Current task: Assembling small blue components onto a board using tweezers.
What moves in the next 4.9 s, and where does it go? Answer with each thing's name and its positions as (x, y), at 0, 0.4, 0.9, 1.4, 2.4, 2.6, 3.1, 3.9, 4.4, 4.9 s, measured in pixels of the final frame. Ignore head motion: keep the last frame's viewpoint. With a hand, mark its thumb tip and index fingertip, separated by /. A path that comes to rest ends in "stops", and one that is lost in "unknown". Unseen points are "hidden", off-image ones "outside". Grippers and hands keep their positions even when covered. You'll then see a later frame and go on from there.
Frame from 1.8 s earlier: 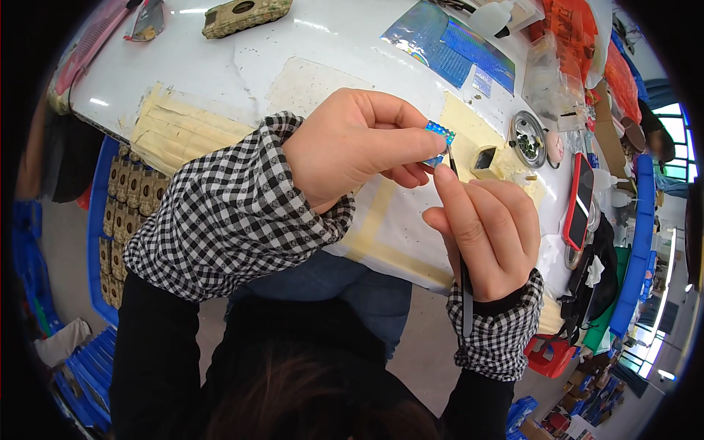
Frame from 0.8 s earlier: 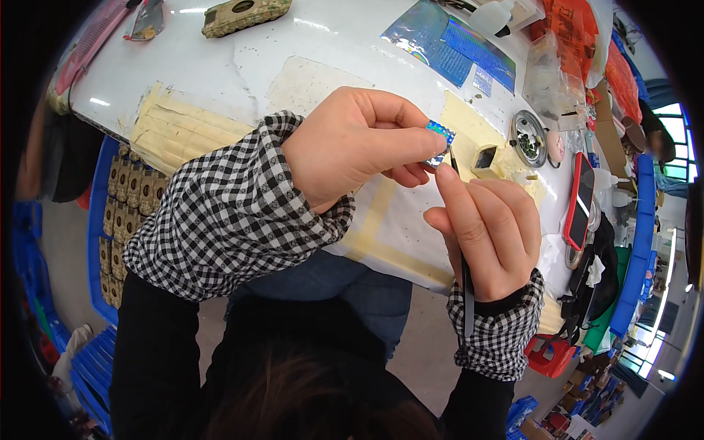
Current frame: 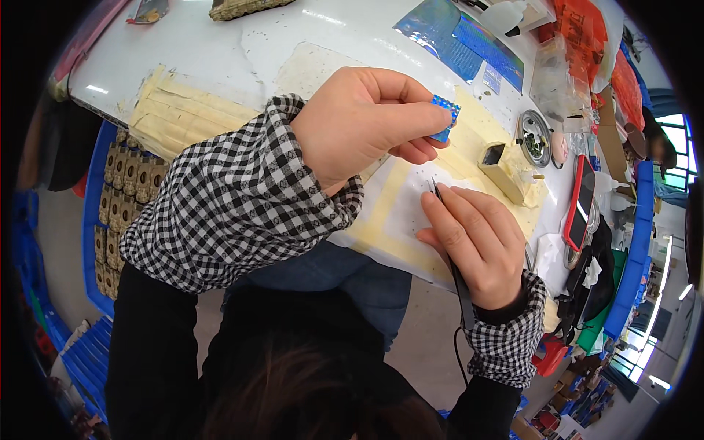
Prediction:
small blue holographic sticker sheet: (444, 118) (443, 116) (450, 122) (450, 132) stops
black tweezers: (455, 262) (450, 263) (529, 252) (506, 223) (499, 223) (495, 225) (476, 226) stops
left hand: (447, 113)/(444, 126) (449, 111)/(443, 124) (449, 119)/(448, 129) (449, 127)/(448, 138) (451, 127)/(447, 139) (450, 124)/(447, 139) stops
right hand: (429, 227)/(437, 197) (437, 229)/(437, 205) (492, 217)/(500, 191) (473, 190)/(481, 165) (470, 183)/(477, 160) (467, 182)/(474, 161) (465, 190)/(463, 161) (457, 184)/(468, 157) stops

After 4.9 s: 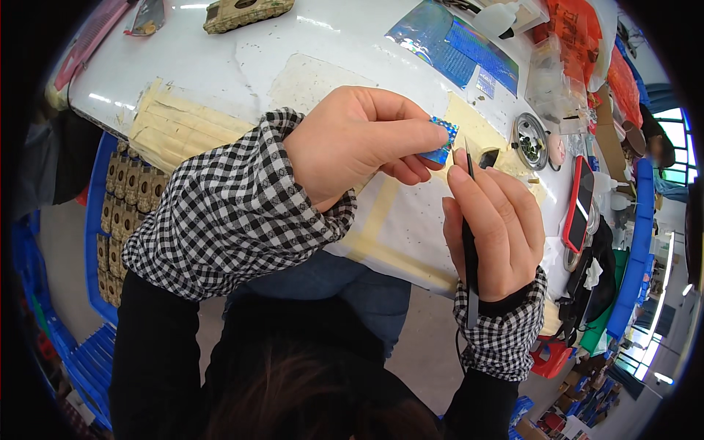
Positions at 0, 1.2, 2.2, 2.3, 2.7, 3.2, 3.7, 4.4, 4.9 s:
small blue holographic sticker sheet: (441, 140) (438, 136) (426, 109) (427, 109) (430, 109) (438, 114) (436, 110) (439, 128) (438, 132)
black tweezers: (470, 234) (461, 241) (449, 253) (445, 255) (457, 255) (469, 249) (445, 263) (515, 216) (512, 224)
left hand: (443, 130)/(438, 146) (445, 127)/(437, 144) (430, 99)/(429, 117) unknown
right hand: (452, 193)/(460, 167) (433, 201)/(447, 167) (424, 225)/(423, 195) (424, 226)/(422, 199) (433, 230)/(436, 216) (447, 224)/(441, 206) (432, 238)/(422, 217) (507, 197)/(484, 164) (499, 211)/(482, 171)

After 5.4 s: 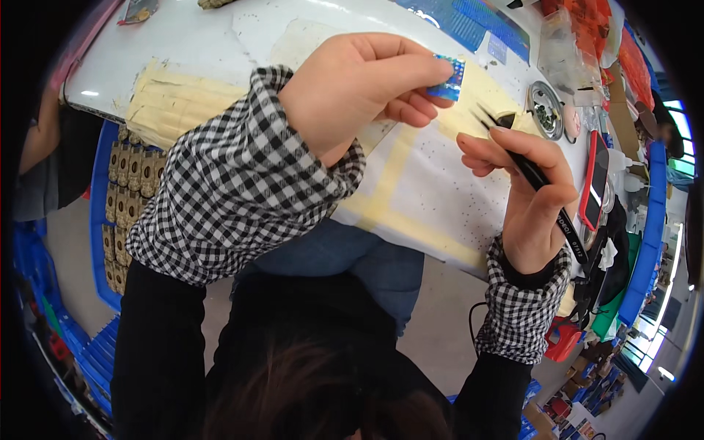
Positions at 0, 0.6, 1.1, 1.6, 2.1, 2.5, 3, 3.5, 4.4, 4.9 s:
small blue holographic sticker sheet: (447, 78) (437, 67) (441, 63) (445, 60) (441, 58) (441, 73) (458, 81) (457, 83) (463, 88) hidden
black tweezers: (536, 179) (531, 170) (514, 170) (490, 178) (508, 173) (548, 171) (532, 185) (523, 186) (552, 187) (586, 202)
left hand: (447, 66)/(449, 82) (423, 52)/(431, 73) (430, 49)/(433, 68) (437, 45)/(438, 66) (428, 43)/(433, 65) (447, 72)/(447, 74) (448, 115)/(461, 101) (446, 113)/(456, 101) (454, 118)/(459, 106) (427, 172)/(446, 161)
right hand: (567, 191)/(496, 137) (480, 168)/(505, 150) (463, 167)/(481, 152) (445, 171)/(456, 163) (467, 158)/(480, 149) (516, 150)/(531, 144) (503, 156)/(512, 155) (493, 155)/(506, 153) (528, 161)/(536, 151) (572, 174)/(583, 164)

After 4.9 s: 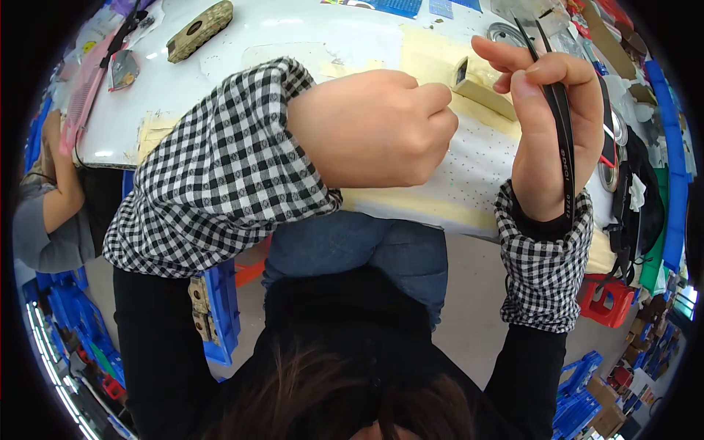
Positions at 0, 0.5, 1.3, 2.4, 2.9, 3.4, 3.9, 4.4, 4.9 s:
small blue holographic sticker sheet: hidden hidden (435, 85) (428, 65) (418, 53) (409, 41) (399, 31) (383, 20) (384, 15)
black tweezers: (557, 110) (565, 122) (563, 119) (534, 95) (535, 96) (536, 94) (522, 136) (489, 156) (500, 157)
left hand: (398, 141)/(413, 126) (397, 123)/(412, 109) (426, 93)/(428, 92) (410, 81)/(423, 80) unknown
right hand: (525, 83)/(533, 69) (535, 64)/(542, 62) (550, 88)/(533, 64) (524, 80)/(470, 73) (533, 80)/(473, 75) (535, 80)/(475, 74) (465, 136)/(461, 110) (440, 155)/(435, 121) (443, 141)/(445, 120)

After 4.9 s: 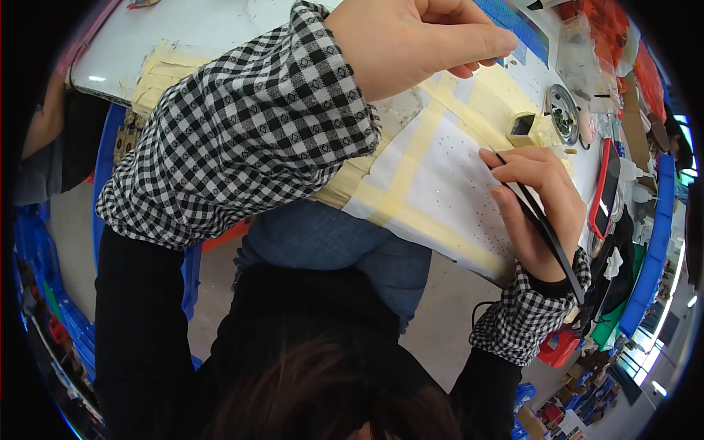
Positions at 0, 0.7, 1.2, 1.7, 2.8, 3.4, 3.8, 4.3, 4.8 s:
small blue holographic sticker sheet: (500, 49) (509, 115) (509, 121) (511, 123) stops
black tweezers: (540, 222) (576, 210) (574, 210) (571, 200) (550, 213) (547, 215) (547, 217) (544, 221) (546, 223)
left hand: (507, 42)/(494, 57) (501, 123)/(499, 105) (509, 107)/(499, 115) (511, 107)/(502, 116) (514, 112)/(506, 120) stops
right hand: (493, 186)/(506, 170) (539, 194)/(545, 140) (533, 191)/(542, 140) (538, 177)/(541, 135) (505, 185)/(526, 132) (500, 179)/(524, 136) (499, 181)/(523, 137) (497, 185)/(524, 141) (506, 192)/(522, 140)

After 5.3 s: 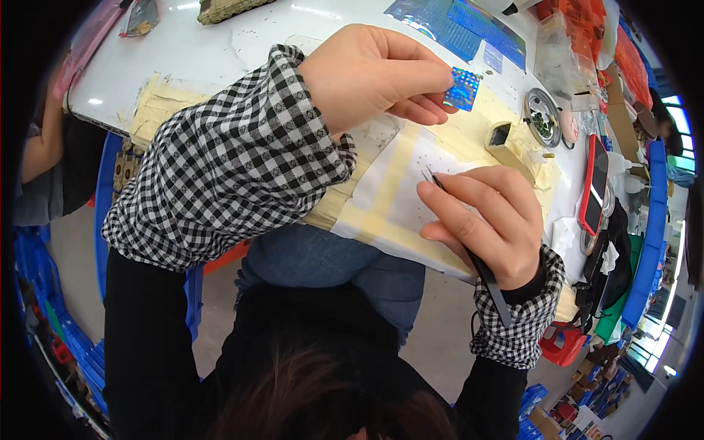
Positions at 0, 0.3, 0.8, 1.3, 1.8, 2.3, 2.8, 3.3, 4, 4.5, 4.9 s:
small blue holographic sticker sheet: (462, 88) (461, 85) (461, 83) (472, 124) (473, 138) (474, 140) (472, 141) (475, 137) (488, 142) (482, 140) (459, 78)
black tweezers: (471, 251) (457, 248) (475, 244) (530, 221) (529, 214) (529, 214) (517, 218) (491, 223) (486, 229) (489, 233) (466, 241)
left hand: (455, 76)/(454, 84) (453, 78)/(452, 85) (454, 79)/(450, 85) (465, 123)/(462, 118) (470, 130)/(465, 129) (472, 134)/(466, 130) (466, 137)/(464, 134) (471, 129)/(470, 133) (474, 134)/(470, 136) (470, 135)/(465, 132) (449, 72)/(448, 72)
right hand: (432, 227)/(435, 188) (424, 222)/(422, 189) (441, 217)/(439, 200) (486, 195)/(506, 155) (479, 184)/(501, 139) (478, 182)/(503, 141) (477, 176)/(497, 144) (462, 183)/(488, 146) (454, 188)/(474, 156) (453, 196)/(474, 160) (434, 212)/(441, 175)

